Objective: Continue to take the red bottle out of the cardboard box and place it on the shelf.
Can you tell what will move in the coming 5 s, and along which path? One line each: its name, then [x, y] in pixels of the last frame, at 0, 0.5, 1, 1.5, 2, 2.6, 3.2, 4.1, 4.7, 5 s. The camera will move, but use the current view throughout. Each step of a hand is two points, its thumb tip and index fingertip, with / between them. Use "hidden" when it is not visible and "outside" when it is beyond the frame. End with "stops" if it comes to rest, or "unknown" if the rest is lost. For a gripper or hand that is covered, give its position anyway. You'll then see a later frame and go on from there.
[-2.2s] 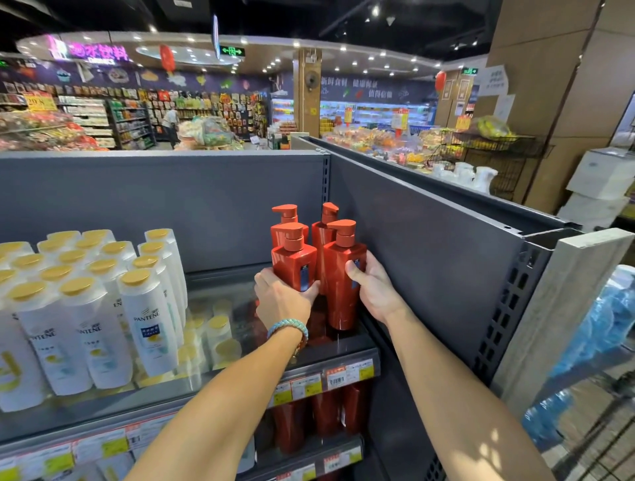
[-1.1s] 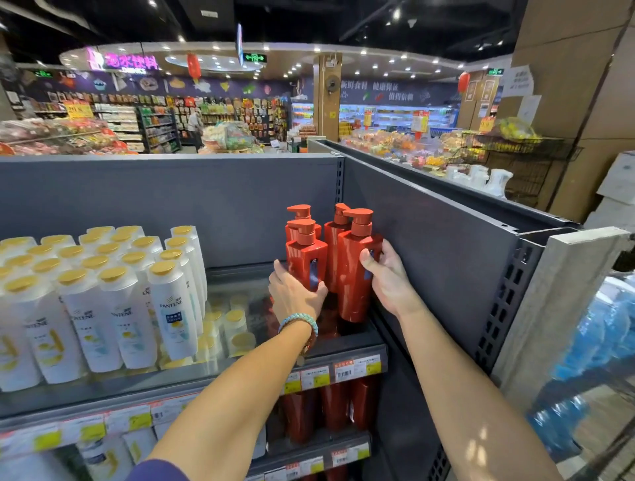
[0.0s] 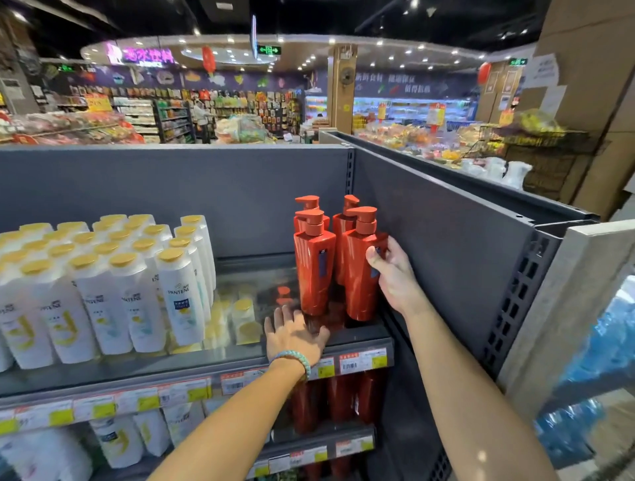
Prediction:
red pump bottle: [361, 266] [356, 253] [358, 261] stops
left hand: [324, 324]/[295, 305] [321, 325]/[295, 305] [321, 323]/[295, 305] [321, 324]/[296, 306] [321, 324]/[295, 308] [318, 316]/[289, 291] [381, 406]/[352, 333] outside outside outside
right hand: [362, 247]/[363, 238] [357, 234]/[358, 228] [361, 248]/[358, 240] [346, 253]/[359, 237] [343, 250]/[361, 233] [351, 269]/[385, 247] [401, 420]/[443, 366] unknown

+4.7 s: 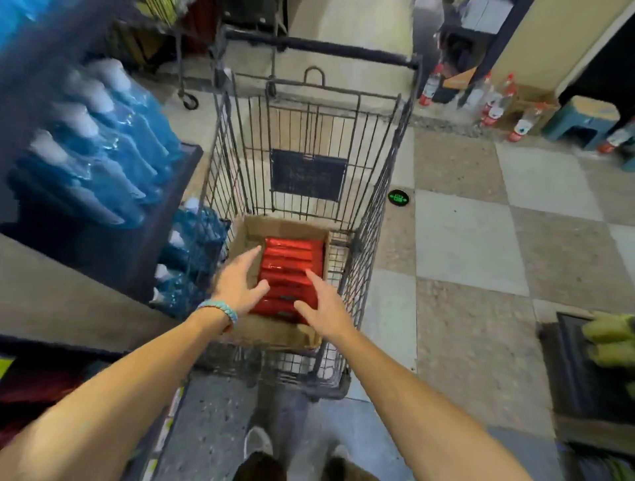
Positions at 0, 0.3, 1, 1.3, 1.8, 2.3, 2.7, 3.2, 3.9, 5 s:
red flat-capped bottle: [285, 294] [285, 294] [289, 291] [273, 315] [274, 307] [257, 286] [238, 263] outside hidden hidden
red flat-capped bottle: [281, 308] [281, 308] [290, 306] [288, 317] [286, 311] [282, 288] [280, 256] [47, 293] hidden hidden
left hand: [267, 281]/[258, 247] [275, 295]/[268, 272] [290, 294]/[290, 284] [281, 312]/[279, 307] [281, 303]/[277, 292] [262, 272]/[256, 265] [242, 243]/[234, 228] outside unknown
right hand: [291, 301]/[306, 271] [278, 315]/[285, 291] [286, 303]/[305, 291] [284, 300]/[301, 282] [283, 300]/[304, 271] [272, 276]/[282, 262] [262, 256]/[268, 227] outside unknown

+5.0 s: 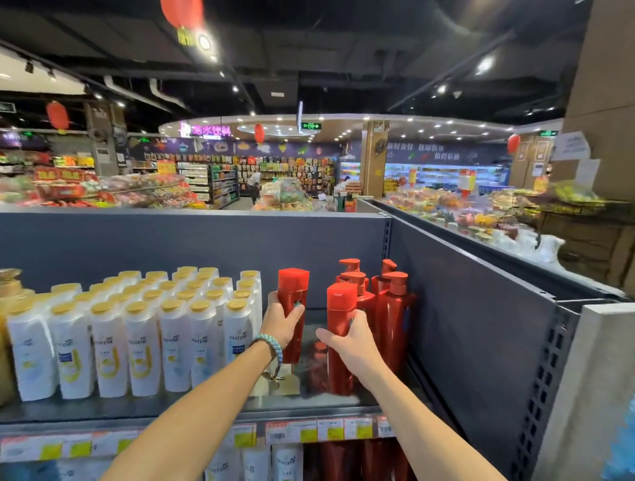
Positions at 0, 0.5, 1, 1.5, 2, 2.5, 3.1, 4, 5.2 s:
red flat-capped bottle: [291, 315] [288, 310] [288, 312] [288, 309] [290, 310] stops
red flat-capped bottle: [340, 338] [334, 334] [326, 331] [330, 331] [329, 333] [330, 331] [326, 324] [329, 323] [314, 304]
left hand: [300, 303]/[289, 298] [297, 301]/[285, 296] [297, 303]/[284, 296] [297, 301]/[284, 294] [298, 301]/[284, 294] [303, 305]/[277, 297] [293, 313]/[274, 302] [295, 306]/[275, 290] [303, 382]/[290, 363]
right hand: [318, 329]/[339, 315] [311, 323]/[333, 310] [306, 320]/[327, 306] [309, 320]/[332, 306] [309, 322]/[331, 309] [310, 320]/[332, 306] [304, 315]/[324, 300] [306, 315]/[328, 301] [295, 297]/[318, 286]

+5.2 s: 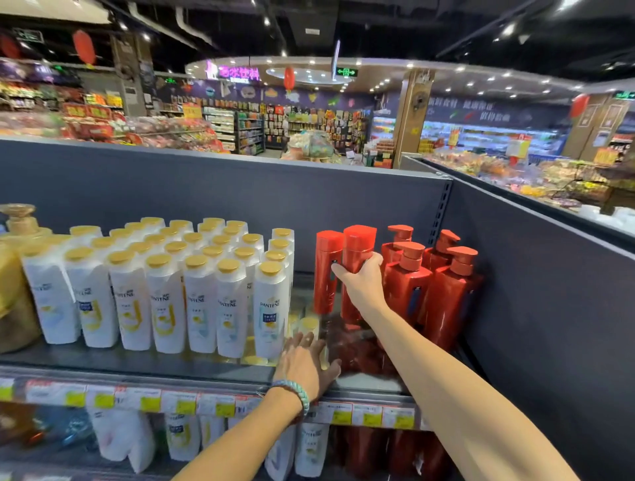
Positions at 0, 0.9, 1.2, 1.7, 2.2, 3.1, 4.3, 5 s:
left hand: [337, 359]/[322, 335] [336, 355]/[321, 333] [337, 354]/[323, 335] [336, 355]/[323, 333] [338, 355]/[323, 333] [336, 357]/[324, 336] outside outside
right hand: [334, 264]/[361, 254] [337, 265]/[363, 263] [337, 265]/[363, 263] [337, 264]/[360, 260] [335, 265]/[359, 260] [326, 276]/[360, 267] unknown

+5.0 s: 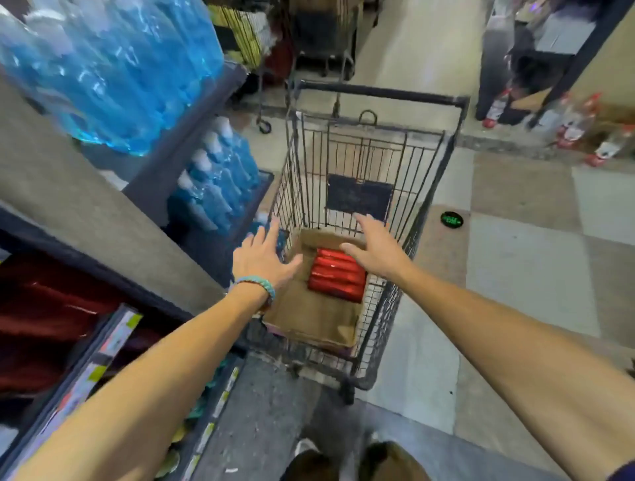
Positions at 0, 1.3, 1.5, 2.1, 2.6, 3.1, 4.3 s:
red flat-capped bottle: [337, 275] [337, 275] [340, 277] [331, 296] [322, 296] [314, 269] outside
red flat-capped bottle: [335, 288] [335, 288] [339, 289] [335, 309] [336, 310] [334, 283] [51, 320]
left hand: [302, 251]/[274, 212] [339, 288]/[344, 266] [340, 287]/[343, 270] [336, 291]/[336, 283] [330, 292]/[328, 282] [319, 262]/[315, 252] outside
right hand: [342, 244]/[356, 215] [337, 292]/[356, 284] [337, 292]/[355, 281] [336, 295]/[355, 277] [332, 296]/[349, 287] [314, 270]/[341, 259] outside

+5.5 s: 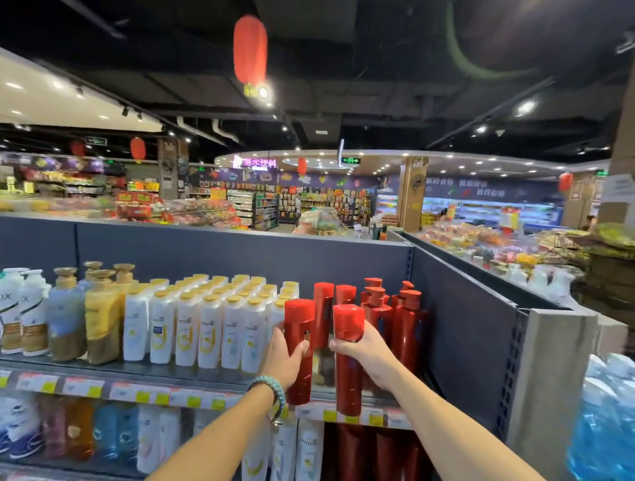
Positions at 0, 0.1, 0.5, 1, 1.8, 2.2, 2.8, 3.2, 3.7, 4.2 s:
red flat-capped bottle: [299, 351] [301, 345] [316, 331] [322, 325] stops
red flat-capped bottle: [348, 359] [351, 353] [359, 340] [357, 337] [354, 335] [354, 336] [348, 328] [343, 321] [340, 323] [340, 325]
left hand: [305, 339]/[292, 331] [308, 334]/[294, 326] [320, 324]/[308, 312] [326, 317]/[315, 307] [324, 314]/[314, 303] [326, 314]/[311, 301] [329, 367]/[315, 366] [326, 374]/[312, 360] stops
right hand: [328, 347]/[336, 330] [331, 340]/[338, 323] [339, 326]/[349, 311] [340, 324]/[348, 314] [339, 320]/[347, 308] [338, 320]/[346, 309] [333, 313]/[340, 303] [330, 306]/[338, 298] [330, 308]/[336, 303] [332, 306]/[345, 300]

